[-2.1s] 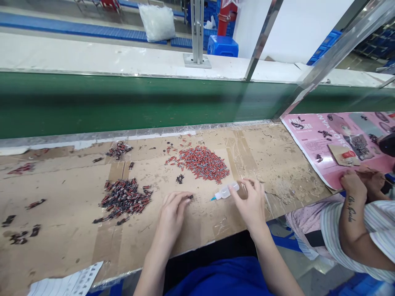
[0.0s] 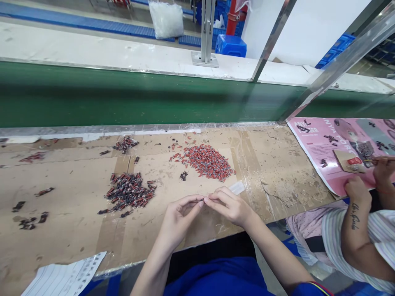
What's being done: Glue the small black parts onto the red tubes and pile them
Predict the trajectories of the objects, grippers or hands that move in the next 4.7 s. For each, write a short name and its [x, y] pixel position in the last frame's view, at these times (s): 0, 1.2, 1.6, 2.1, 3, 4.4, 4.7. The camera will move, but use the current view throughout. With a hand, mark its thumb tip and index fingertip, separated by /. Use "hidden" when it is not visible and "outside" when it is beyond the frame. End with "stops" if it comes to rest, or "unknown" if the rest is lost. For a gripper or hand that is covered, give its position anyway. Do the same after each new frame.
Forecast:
clear glue bottle with blue tip: [236, 189] [229, 193] [234, 191] [236, 188] [222, 192] [233, 184] [233, 184]
small black part: hidden hidden [184, 174] [197, 189] [201, 196] [191, 198] [184, 196]
left hand: [207, 203]/[206, 201] [165, 181]/[167, 179] [180, 175]/[182, 175] [190, 190]/[196, 187] [196, 198]/[198, 191] [185, 199]/[192, 198] [179, 199]/[185, 195]
right hand: [211, 205]/[199, 202] [233, 195]/[228, 188] [232, 199]/[231, 188] [233, 185]/[232, 189] [217, 190]/[217, 195] [208, 175]/[205, 175] [199, 173]/[197, 175]

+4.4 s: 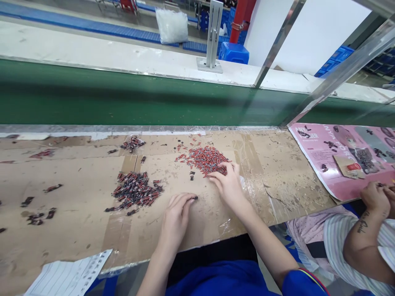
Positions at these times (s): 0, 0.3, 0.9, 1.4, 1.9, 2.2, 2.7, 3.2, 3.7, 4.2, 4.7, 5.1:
clear glue bottle with blue tip: [241, 183] [241, 183] [241, 183] [241, 183] [237, 189] [238, 189] [244, 192] [230, 192] [226, 193] [226, 193] [238, 194] [239, 195]
small black part: [192, 178] [192, 178] [192, 178] [192, 178] [192, 178] [192, 178] [192, 179] [203, 198] stops
small red tube: hidden [203, 172] [200, 193] [201, 195] hidden hidden hidden hidden hidden hidden hidden hidden
left hand: [191, 199]/[197, 199] [185, 199]/[190, 195] [195, 199]/[198, 194] [200, 200]/[199, 196] [166, 193]/[169, 192] [168, 183]/[179, 177] [193, 182]/[194, 184] [201, 200]/[203, 194] [201, 198]/[201, 196] [201, 198]/[200, 196] [200, 198]/[203, 197] [198, 196]/[201, 196]
right hand: [212, 177]/[209, 176] [204, 174]/[202, 176] [200, 194]/[196, 194] [202, 196]/[196, 197] [236, 179]/[244, 176] [232, 182]/[239, 178] [246, 182]/[240, 189] [226, 187]/[227, 195] [221, 190]/[220, 195] [221, 190]/[221, 196] [233, 191]/[234, 191] [238, 175]/[241, 176]

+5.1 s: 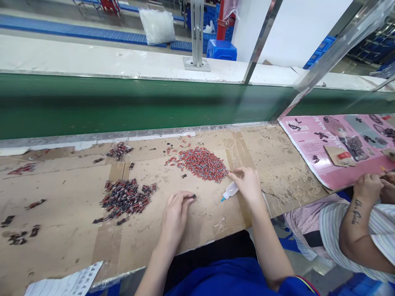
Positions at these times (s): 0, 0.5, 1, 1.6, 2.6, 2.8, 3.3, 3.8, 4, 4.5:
clear glue bottle with blue tip: [230, 191] [230, 191] [230, 191] [230, 191] [222, 194] [222, 194] [224, 190] [218, 191] stops
small black part: [184, 176] [184, 176] [184, 176] [184, 176] [184, 176] [185, 175] [199, 199] stops
small red tube: [227, 172] [225, 173] [200, 191] [202, 193] hidden hidden hidden hidden hidden hidden
left hand: [190, 197]/[193, 197] [192, 197]/[195, 194] [194, 196]/[196, 193] [200, 199]/[199, 195] [155, 180]/[156, 181] [179, 175]/[179, 176] [196, 200]/[200, 201] stops
right hand: [231, 173]/[234, 173] [228, 174]/[222, 174] [202, 191]/[199, 193] [203, 193]/[201, 196] [215, 196]/[223, 188] [216, 197]/[219, 192] [220, 185]/[223, 190] [215, 188]/[218, 193] stops

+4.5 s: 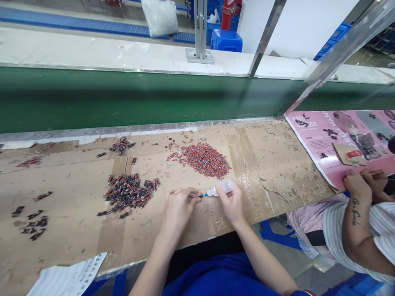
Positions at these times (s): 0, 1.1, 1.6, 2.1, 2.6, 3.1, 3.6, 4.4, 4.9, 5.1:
clear glue bottle with blue tip: [220, 189] [247, 190] [247, 190] [247, 190] [247, 190] [247, 190] [247, 190] [247, 190] [247, 190] [254, 191]
small black part: [201, 196] [172, 199] [170, 196] [168, 195] [166, 191] [176, 193] [183, 196] [188, 203] [152, 187] hidden
small red tube: hidden hidden hidden hidden [184, 164] [183, 191] [186, 194] [191, 201] [156, 186] hidden
left hand: [198, 199]/[199, 196] [172, 200]/[177, 199] [171, 196]/[176, 194] [171, 194]/[175, 192] [168, 191]/[172, 190] [176, 196]/[180, 193] [181, 198]/[185, 196] [190, 204]/[189, 201] [157, 193]/[159, 189] [98, 195]/[88, 192]
right hand: [217, 186]/[220, 190] [184, 160]/[184, 165] [183, 156]/[184, 161] unknown

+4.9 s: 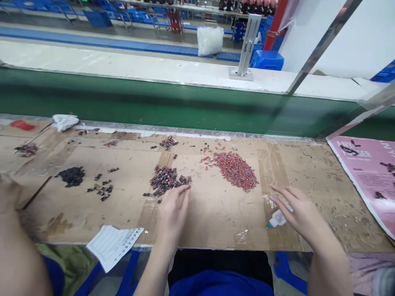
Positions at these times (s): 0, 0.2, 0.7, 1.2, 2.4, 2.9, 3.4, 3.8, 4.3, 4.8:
clear glue bottle with blue tip: [279, 217] [281, 216] [280, 217] [280, 216] [280, 214] [279, 214] [278, 215] [321, 233] [293, 213] [276, 212]
handful of small black parts: [102, 188] [102, 188] [102, 179] [98, 190] hidden hidden [154, 194] [278, 203] [223, 203] [219, 202]
left hand: [190, 192]/[191, 188] [148, 181]/[141, 177] [115, 172]/[104, 173] [108, 178]/[101, 189] unknown
right hand: [273, 198]/[264, 188] [291, 213]/[273, 198] [286, 217]/[274, 203] [286, 218]/[274, 203] [282, 215]/[274, 202] [282, 215]/[273, 203] [279, 216]/[272, 206] [314, 235]/[314, 225] [286, 217]/[283, 207] [278, 214]/[268, 204]

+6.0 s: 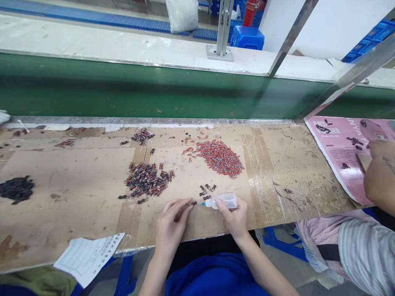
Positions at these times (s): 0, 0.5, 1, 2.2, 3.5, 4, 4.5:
clear glue bottle with blue tip: [222, 201] [216, 199] [216, 200] [259, 212] stops
small black part: [194, 203] [195, 202] [195, 203] [194, 203] [211, 200] stops
small red tube: hidden hidden hidden [236, 176] [212, 200] stops
left hand: [190, 205]/[192, 200] [190, 205]/[192, 201] [191, 205]/[192, 202] [190, 205]/[191, 204] [210, 207]/[209, 201] [210, 208]/[212, 201] [211, 202]/[210, 200]
right hand: [216, 199]/[215, 201] [209, 201]/[209, 202] [211, 200]/[211, 202] [236, 177]/[233, 179] [213, 200]/[211, 199] [212, 202]/[215, 204] [212, 205]/[211, 200]

